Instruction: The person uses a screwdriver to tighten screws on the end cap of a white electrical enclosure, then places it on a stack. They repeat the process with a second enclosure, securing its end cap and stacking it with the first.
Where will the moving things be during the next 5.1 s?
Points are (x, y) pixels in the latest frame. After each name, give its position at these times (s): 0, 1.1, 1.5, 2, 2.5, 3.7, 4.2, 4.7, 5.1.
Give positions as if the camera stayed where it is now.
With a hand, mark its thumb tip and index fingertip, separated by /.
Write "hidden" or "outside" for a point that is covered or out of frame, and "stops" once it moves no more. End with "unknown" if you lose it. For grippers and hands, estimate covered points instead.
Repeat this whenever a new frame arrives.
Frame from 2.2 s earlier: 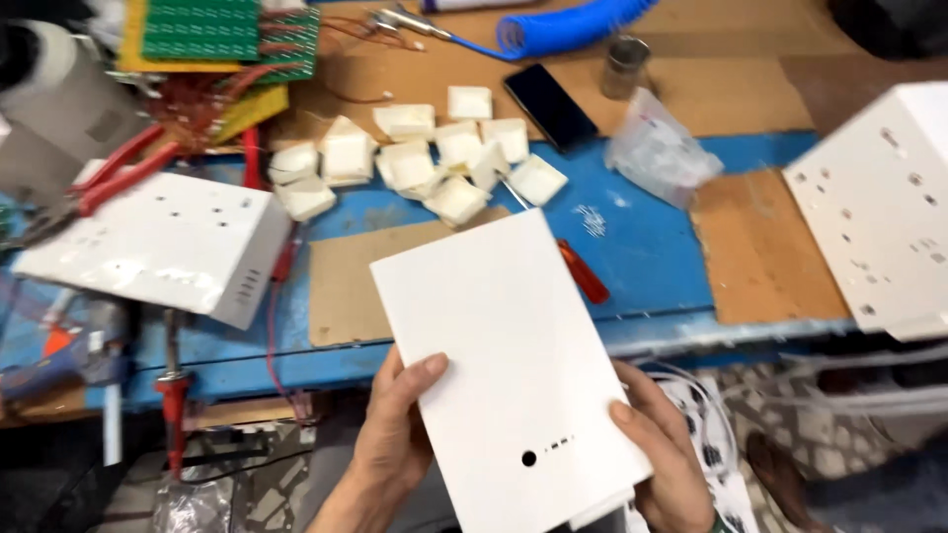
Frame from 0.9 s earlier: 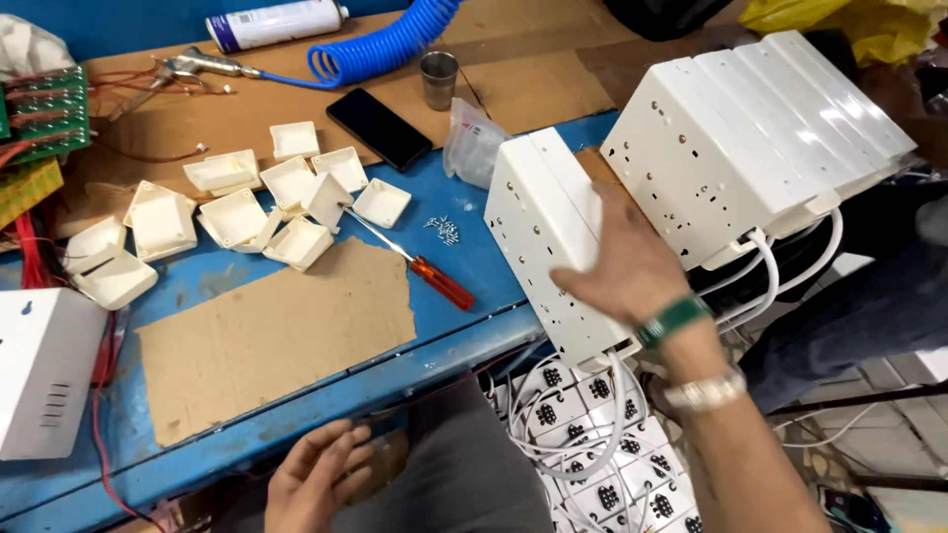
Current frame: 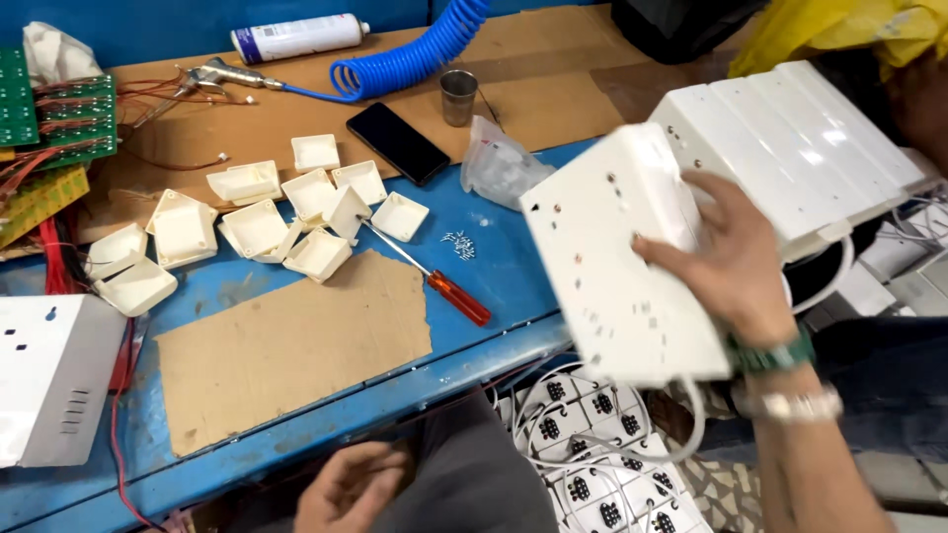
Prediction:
white electrical enclosure with cable: (622, 259) (455, 367) (567, 300) (656, 186) (654, 182) (666, 291) stops
left hand: (386, 475)/(383, 448) (447, 447)/(398, 360) (494, 470)/(446, 349) (427, 486)/(400, 429) (433, 486)/(416, 431) (562, 361)/(583, 316) (564, 331)/(595, 298) (573, 347)/(599, 308) (588, 349)/(611, 309)
right hand: (637, 249)/(684, 176) (497, 500)/(519, 344) (586, 340)/(639, 235) (648, 183)/(698, 121) (672, 246)/(705, 163) (512, 473)/(509, 478) (451, 450)/(468, 438) (457, 429)/(471, 424) (461, 434)/(473, 433)

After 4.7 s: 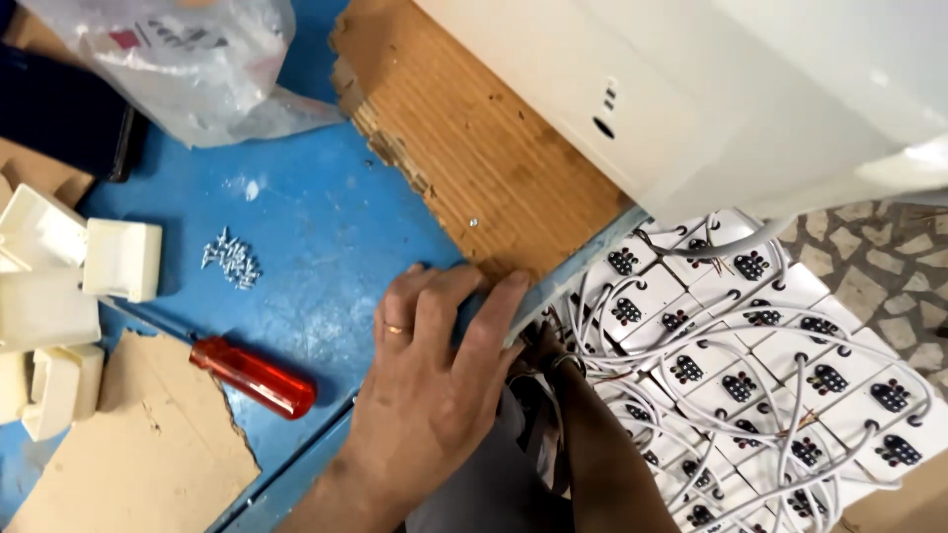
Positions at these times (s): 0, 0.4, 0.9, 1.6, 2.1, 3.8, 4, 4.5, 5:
white electrical enclosure with cable: hidden hidden hidden hidden hidden (296, 509) outside outside (101, 515)
left hand: (503, 349)/(515, 273) (536, 340)/(545, 260) (548, 333)/(564, 257) (526, 330)/(543, 252) (513, 327)/(526, 252) outside outside outside outside
right hand: (513, 328)/(530, 311) (508, 348)/(527, 335) (510, 360)/(525, 352) (501, 317)/(512, 321) (509, 330)/(517, 338) outside/(439, 459) outside/(275, 489) outside outside

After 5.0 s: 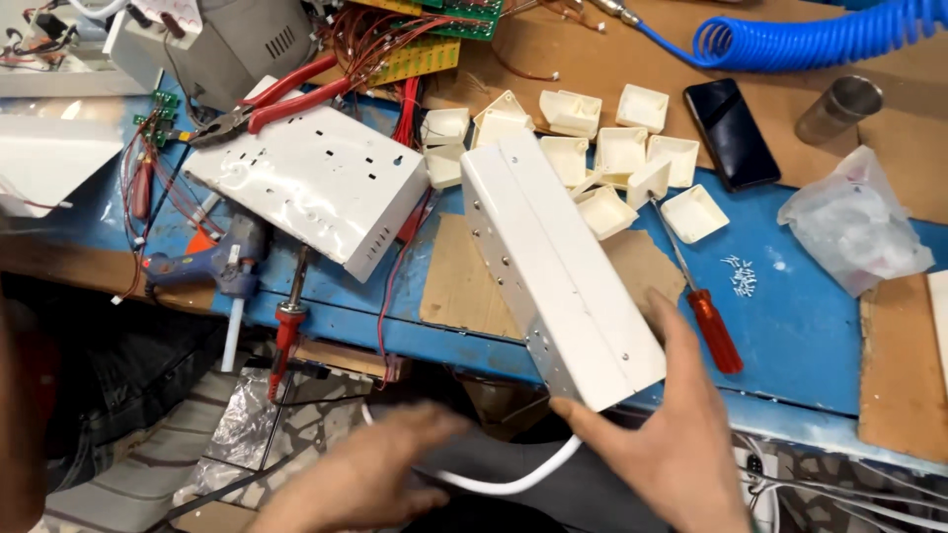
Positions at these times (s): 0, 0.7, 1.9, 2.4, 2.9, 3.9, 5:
white electrical enclosure with cable: (560, 269) (548, 268) (548, 268) (570, 275) (534, 320) (565, 292) (559, 274)
cream plastic end cap: (693, 215) (693, 215) (693, 215) (693, 215) (693, 215) (705, 217) (608, 480)
left hand: (441, 496)/(460, 443) (270, 524)/(275, 510) (502, 445)/(499, 420) (575, 184)/(546, 149) (440, 249)/(426, 215) (639, 283)/(615, 273) (604, 510)/(610, 444)
right hand: (561, 399)/(651, 297) (500, 498)/(463, 512) (639, 495)/(618, 459) (661, 375)/(557, 395) (625, 399)/(619, 354) (726, 257)/(713, 230) (620, 514)/(631, 435)

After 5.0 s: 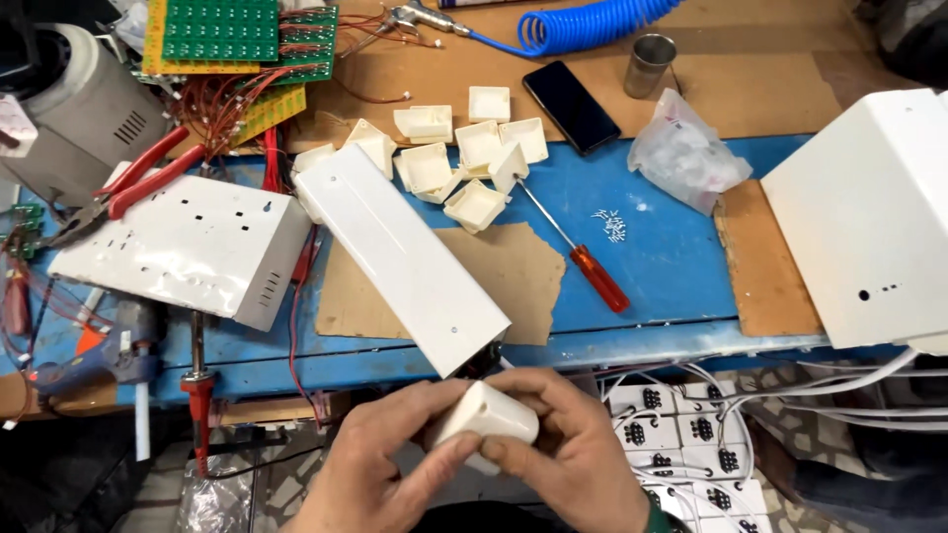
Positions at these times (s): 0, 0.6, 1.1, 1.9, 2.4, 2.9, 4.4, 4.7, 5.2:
cream plastic end cap: (486, 425) (470, 463) (488, 478) (480, 475) (482, 474) (484, 460) (315, 412) (322, 413) (429, 439)
red-handled screwdriver: (576, 252) (580, 239) (607, 210) (584, 207) (589, 214) (581, 401) (489, 486) (499, 485) (550, 415)
left hand: (471, 445)/(469, 388) (450, 426)/(471, 422) (479, 441)/(493, 444) (473, 434)/(488, 440) (475, 435)/(487, 439) (500, 429)/(503, 406) (306, 379)/(316, 382) (332, 385)/(334, 394) (416, 421)/(416, 381)
right hand: (492, 448)/(496, 379) (584, 257)/(599, 244) (598, 216)/(604, 213) (594, 215)/(597, 208) (590, 222)/(602, 209) (535, 398)/(533, 390) (493, 507)/(492, 459) (506, 500)/(504, 455) (499, 461)/(522, 448)

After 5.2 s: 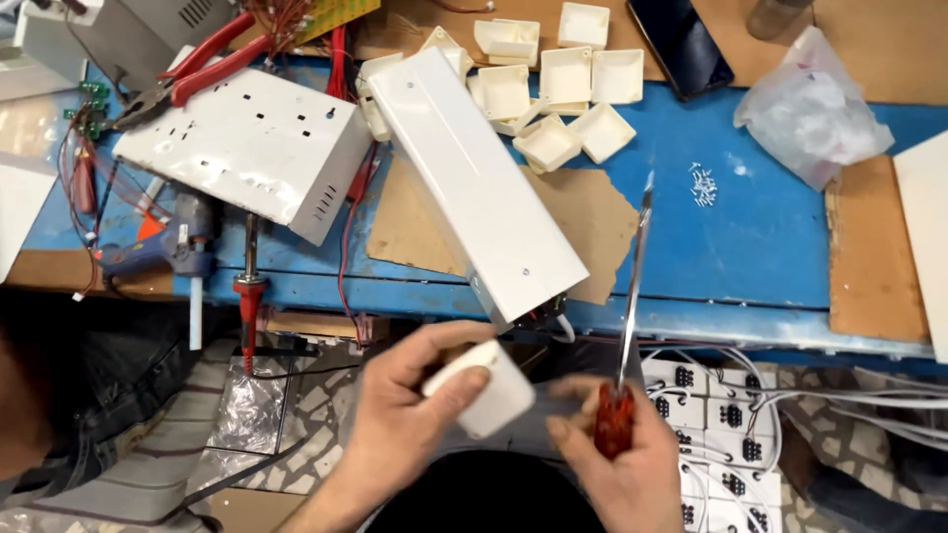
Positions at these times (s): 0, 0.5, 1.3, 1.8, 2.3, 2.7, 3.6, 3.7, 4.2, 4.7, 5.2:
white electrical enclosure with cable: (477, 185) (477, 185) (479, 165) (473, 167) (477, 171) (476, 171) (478, 210) (477, 209) (477, 204) (486, 207) (492, 209)
cream plastic end cap: (483, 388) (543, 405) (578, 322) (575, 323) (576, 326) (575, 324) (580, 312) stops
red-handled screwdriver: (618, 388) (656, 373) (729, 484) (708, 486) (702, 476) (692, 472) (689, 481) (697, 474) (690, 468) (696, 469) (699, 471)
left hand: (481, 372)/(483, 330) (522, 456)/(548, 350) (547, 351)/(614, 299) (538, 348)/(622, 301) (536, 344)/(614, 302) (538, 334)/(619, 299) (505, 101)/(465, 69) (504, 100)/(464, 68) (495, 100)/(463, 67) (494, 100)/(465, 71) (496, 101)/(467, 74)
right hand: (554, 425)/(580, 416) (595, 406)/(618, 400) (721, 512)/(742, 474) (700, 511)/(719, 467) (715, 504)/(728, 468) (707, 500)/(718, 468) (685, 501)/(695, 491) (704, 497)/(715, 481) (707, 492)/(713, 476) (722, 494)/(713, 488) (720, 498)/(713, 500)

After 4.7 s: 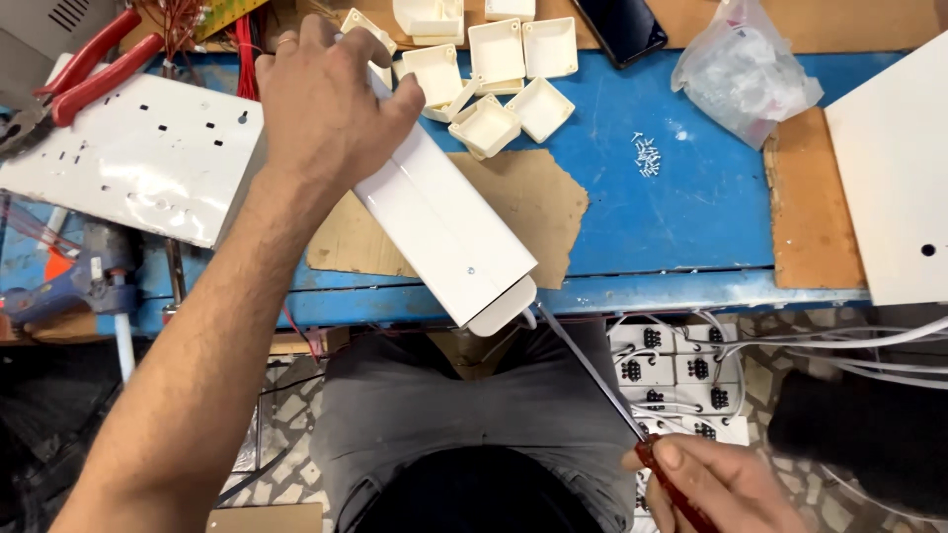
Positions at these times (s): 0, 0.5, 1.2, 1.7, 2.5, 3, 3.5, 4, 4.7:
white electrical enclosure with cable: (421, 200) (427, 201) (423, 199) (422, 197) (419, 206) (419, 206) (420, 199) (423, 204) (371, 172)
red-handled screwdriver: (646, 443) (647, 445) (670, 425) (666, 419) (673, 121) (644, 119) (667, 112) (612, 138) (638, 360)
left hand: (405, 88)/(371, 58) (408, 88)/(374, 61) (407, 89)/(376, 64) (400, 89)/(375, 61) (401, 93)/(375, 61) (397, 88)/(368, 60) (404, 89)/(376, 64) (409, 92)/(379, 61) (534, 401)/(527, 377)
right hand: (670, 465)/(663, 459) (667, 469)/(662, 472) (676, 442)/(697, 422) (680, 432)/(687, 418) (655, 131)/(672, 124) (645, 134)/(652, 122) (657, 129)/(664, 114) (621, 152)/(627, 131) (594, 367)/(583, 347)

